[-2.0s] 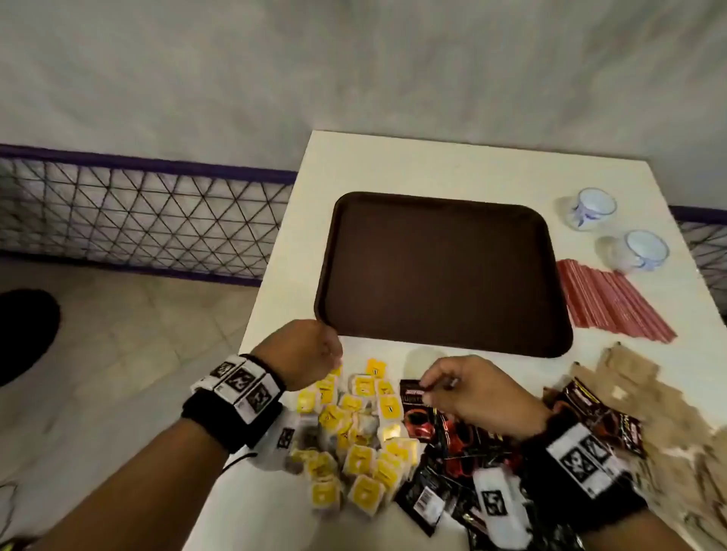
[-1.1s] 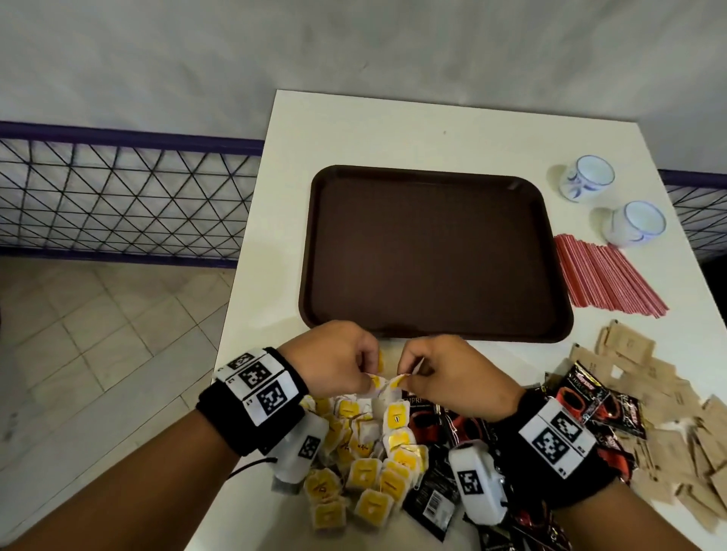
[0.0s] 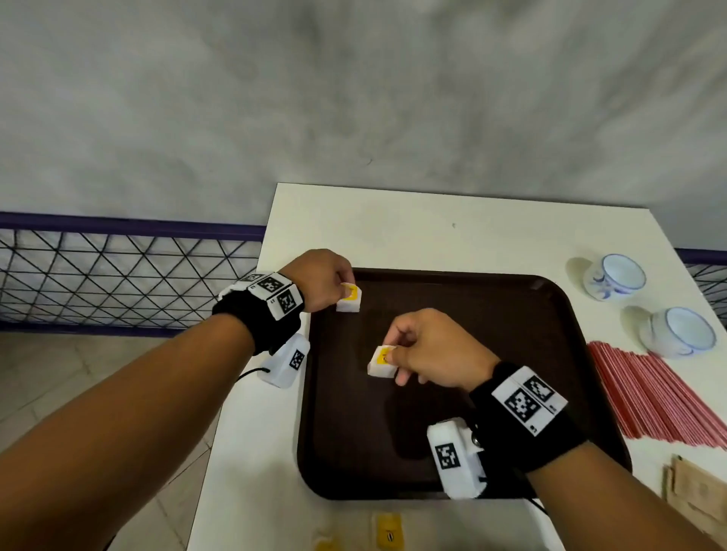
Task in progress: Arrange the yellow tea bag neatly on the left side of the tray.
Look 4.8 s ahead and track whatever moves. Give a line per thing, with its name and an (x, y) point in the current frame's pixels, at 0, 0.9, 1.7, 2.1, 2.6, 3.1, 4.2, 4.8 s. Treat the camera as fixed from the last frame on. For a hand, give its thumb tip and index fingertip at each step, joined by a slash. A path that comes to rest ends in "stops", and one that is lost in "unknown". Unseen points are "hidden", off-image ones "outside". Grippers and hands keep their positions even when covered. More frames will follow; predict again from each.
yellow tea bag: (349, 298) (342, 301) (333, 296) (336, 288) stops
yellow tea bag: (383, 361) (376, 387) (340, 326) (336, 310) (335, 310) (334, 310) (336, 302) (336, 302)
left hand: (349, 290)/(350, 289) (335, 290)/(342, 288) (328, 284)/(340, 282) (328, 279)/(341, 275) (328, 279)/(339, 275) (327, 283)/(335, 279) (337, 471)/(329, 470) outside
right hand: (388, 352)/(386, 355) (377, 381)/(375, 374) (352, 319)/(346, 318) (346, 304)/(346, 302) (346, 302)/(346, 301) (346, 303)/(346, 302) (411, 546)/outside outside

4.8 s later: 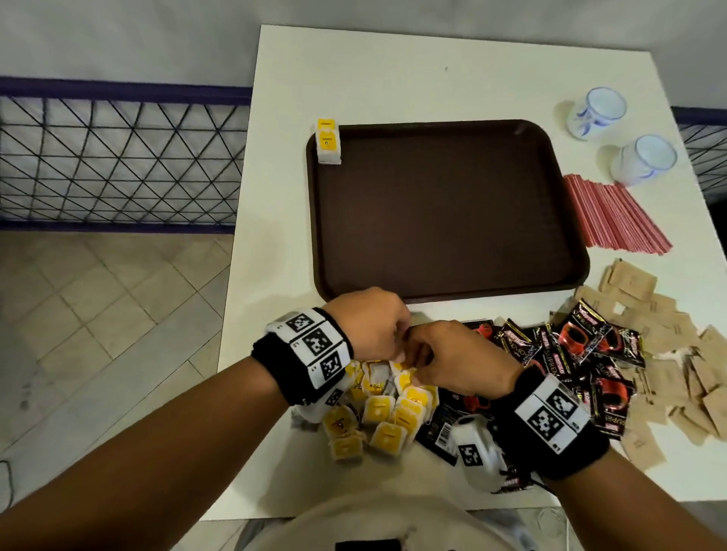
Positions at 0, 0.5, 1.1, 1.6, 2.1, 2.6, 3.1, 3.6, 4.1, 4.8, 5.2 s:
yellow tea bag: hidden (408, 327) (354, 210) (334, 161) (330, 148) stops
yellow tea bag: hidden (431, 341) (386, 248) (347, 196) (334, 173) (329, 171) stops
yellow tea bag: hidden hidden hidden hidden hidden hidden hidden hidden (335, 339) (338, 333) (348, 312)
yellow tea bag: hidden hidden hidden hidden hidden hidden (425, 392) (425, 392) (425, 392) (418, 397) (428, 370)
left hand: (404, 358)/(403, 344) (406, 321)/(410, 323) (352, 201)/(355, 204) (329, 151)/(332, 148) (326, 134)/(332, 133) (321, 136)/(324, 137) (321, 168)/(317, 171) (351, 312)/(348, 308) (335, 341)/(344, 330) (341, 325)/(346, 325) (348, 298)/(348, 300)
right hand: (417, 379)/(409, 369) (444, 339)/(448, 332) (395, 238)/(395, 233) (353, 185)/(355, 179) (339, 165)/(343, 159) (334, 162)/(342, 156) (365, 195)/(375, 196) (404, 322)/(409, 322) (431, 389)/(427, 383) (427, 391)/(431, 390) (435, 366)/(438, 365)

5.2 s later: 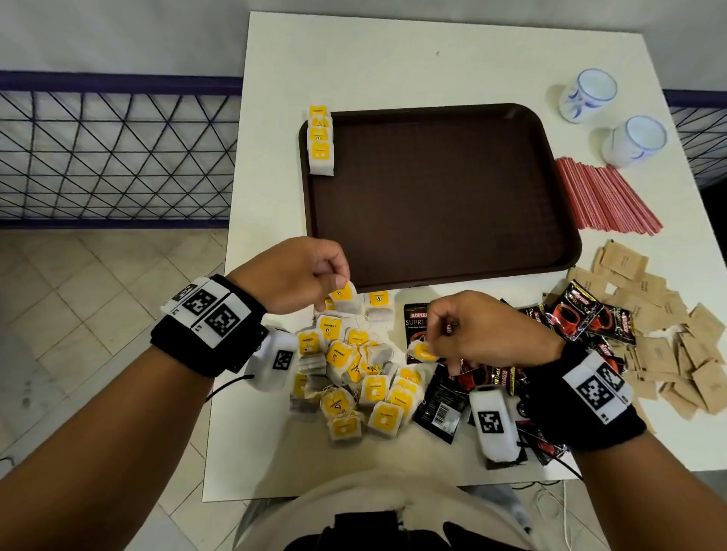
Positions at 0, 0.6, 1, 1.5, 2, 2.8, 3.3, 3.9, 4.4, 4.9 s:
yellow tea bag: (343, 295) (327, 216) (324, 162) (329, 170) (324, 155) stops
yellow tea bag: (423, 351) (410, 300) (373, 238) (346, 204) (328, 193) (330, 188) (328, 187) (327, 176) stops
left hand: (343, 282)/(343, 284) (336, 224)/(337, 218) (328, 160)/(332, 156) (329, 161)/(335, 156) (320, 155)/(326, 142) (318, 150)/(319, 144) (317, 152)/(314, 146) (318, 281)/(303, 281) (334, 308)/(312, 293) (347, 307)/(321, 303)
right hand: (430, 346)/(432, 346) (407, 297)/(417, 294) (380, 225)/(378, 221) (351, 189)/(348, 184) (333, 178)/(333, 172) (334, 172)/(338, 160) (332, 171)/(329, 166) (384, 310)/(384, 307) (380, 368)/(372, 353) (386, 350)/(390, 342)

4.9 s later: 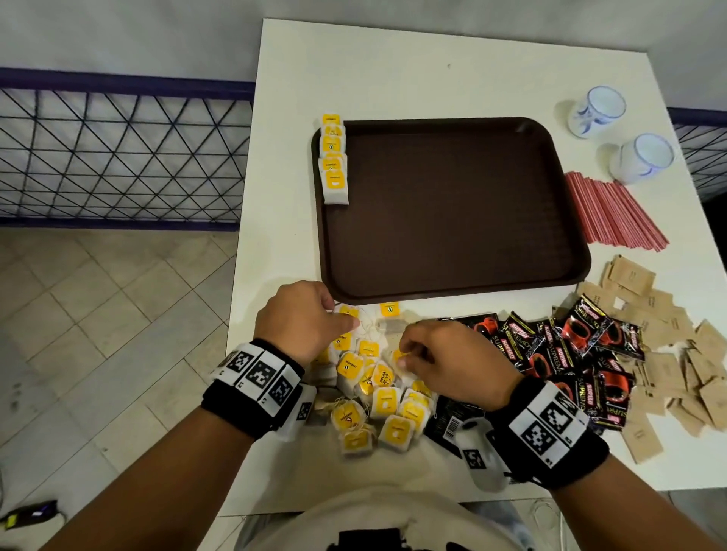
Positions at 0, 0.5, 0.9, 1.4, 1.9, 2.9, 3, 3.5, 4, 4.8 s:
yellow tea bag: (348, 314) (346, 316) (351, 322) (368, 295) (348, 225) (340, 186) (339, 187) (339, 182) stops
yellow tea bag: (399, 357) (403, 355) (404, 359) (414, 328) (400, 276) (344, 210) (341, 210) (338, 199) (336, 198) (338, 193)
left hand: (359, 318)/(333, 313) (351, 321)/(335, 312) (352, 323)/(339, 322) (368, 303)/(350, 297) (343, 221)/(347, 215) (330, 176)/(331, 175) (330, 179)/(330, 177) (327, 173)/(331, 177) (324, 178)/(325, 177) (345, 302)/(335, 308)
right hand: (398, 363)/(402, 354) (401, 360)/(394, 344) (407, 358)/(399, 347) (416, 330)/(423, 329) (414, 279)/(413, 276) (352, 208)/(350, 211) (350, 208)/(351, 208) (346, 196)/(349, 193) (342, 195)/(348, 186) (389, 328)/(387, 321)

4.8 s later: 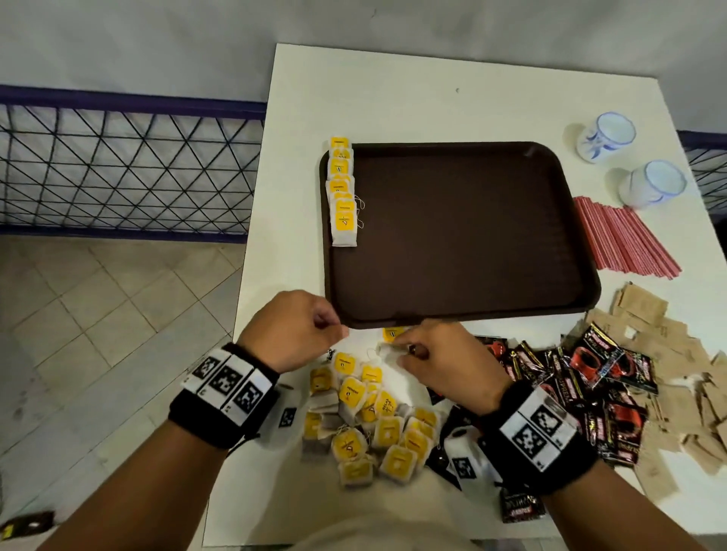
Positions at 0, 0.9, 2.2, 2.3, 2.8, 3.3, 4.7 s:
yellow tea bag: (344, 365) (363, 351) (348, 236) (347, 235) (344, 232) stops
yellow tea bag: (393, 339) (397, 354) (409, 349) (402, 343) (368, 275) (347, 252) (342, 249)
left hand: (348, 327)/(338, 332) (370, 351)/(368, 348) (353, 227)/(355, 222) (350, 224)/(354, 217) (339, 216)/(350, 210) (335, 211)/(348, 207) (332, 385)/(326, 361)
right hand: (393, 355)/(390, 347) (391, 368)/(393, 339) (407, 355)/(415, 353) (394, 359)/(404, 347) (367, 271)/(370, 267) (351, 246)/(347, 243) (351, 400)/(367, 390)

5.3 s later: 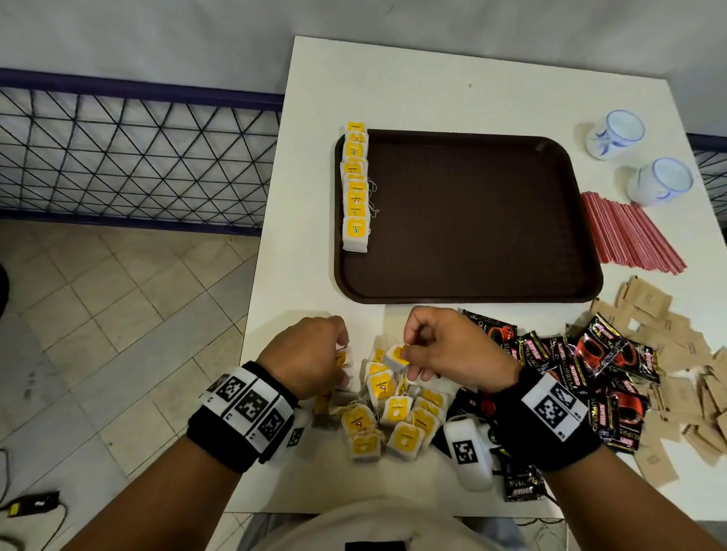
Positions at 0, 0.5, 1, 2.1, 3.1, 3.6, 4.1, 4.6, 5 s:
yellow tea bag: (341, 358) (345, 349) hidden (363, 249) (358, 232) stops
yellow tea bag: (396, 357) (401, 347) (402, 334) (391, 263) (355, 251) stops
yellow tea bag: hidden hidden hidden (341, 372) (341, 372) (341, 372) (341, 372) (351, 373) (357, 376)
yellow tea bag: hidden (395, 384) (395, 384) (395, 384) (395, 384) (395, 384) (395, 384) (397, 384) (408, 375)
left hand: (349, 380)/(347, 342) (342, 369)/(341, 356) (358, 351)/(341, 346) (361, 243)/(375, 234) (350, 232)/(358, 223) (354, 223)/(353, 217) (356, 352)/(344, 337) (357, 388)/(358, 353) (357, 388)/(371, 355)
right hand: (403, 352)/(410, 347) (400, 345)/(410, 340) (406, 328)/(417, 325) (400, 257)/(398, 254) (363, 247)/(366, 244) (366, 243)/(373, 241) (389, 368)/(397, 348) (393, 392)/(403, 374) (414, 378)/(420, 373)

